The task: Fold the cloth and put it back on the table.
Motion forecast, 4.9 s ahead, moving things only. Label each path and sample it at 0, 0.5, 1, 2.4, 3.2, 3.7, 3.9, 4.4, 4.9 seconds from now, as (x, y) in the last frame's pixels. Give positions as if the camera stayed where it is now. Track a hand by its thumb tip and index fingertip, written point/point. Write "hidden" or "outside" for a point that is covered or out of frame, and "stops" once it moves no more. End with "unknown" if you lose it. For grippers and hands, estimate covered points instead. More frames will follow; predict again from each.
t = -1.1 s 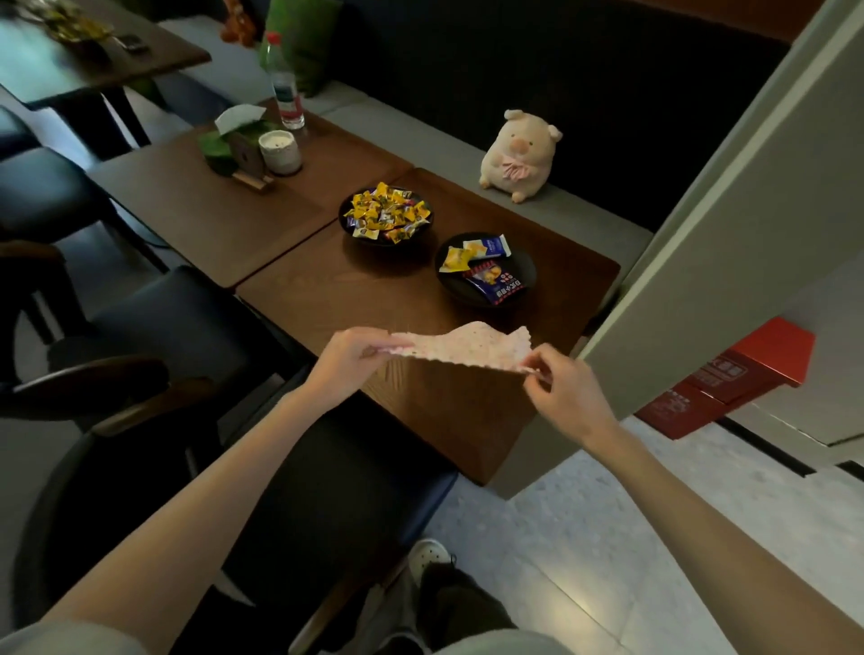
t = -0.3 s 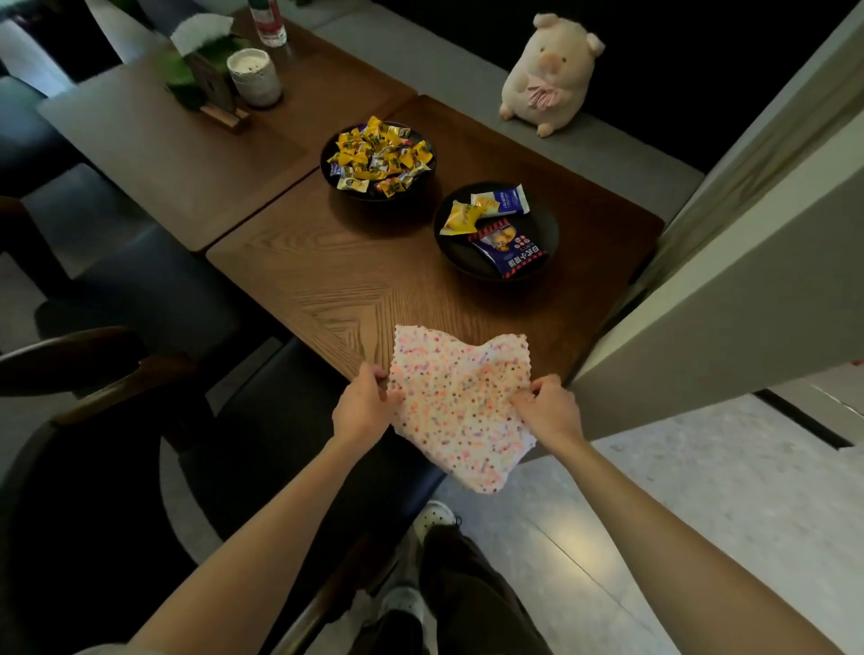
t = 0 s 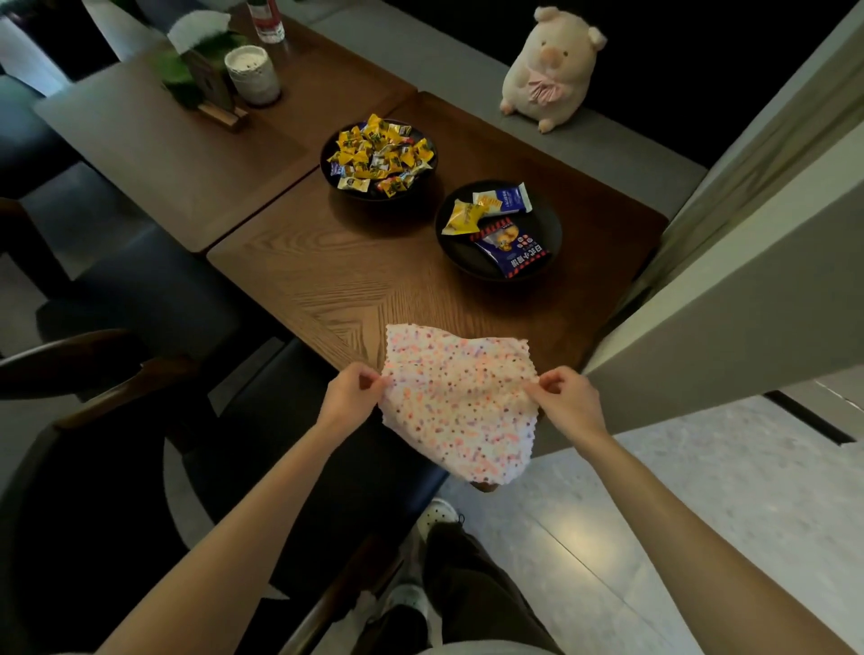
pink speckled cloth: (459, 400) (442, 390) (451, 376) (467, 384) (465, 378) (466, 386) (469, 393) (473, 370) (470, 372)
left hand: (388, 376)/(381, 378) (365, 370)/(366, 359) (373, 335)/(369, 330) (429, 357)/(425, 362) (435, 354)/(435, 356) (439, 365)/(436, 356) (443, 354)/(439, 354) (454, 342)/(455, 315) (456, 373)/(449, 344)
right hand: (522, 381)/(535, 383) (523, 383)/(524, 370) (532, 345)/(534, 340) (510, 390)/(507, 375) (488, 365)/(513, 350) (498, 375)/(501, 370) (502, 362)/(506, 362) (492, 362)/(496, 335) (485, 387)/(490, 348)

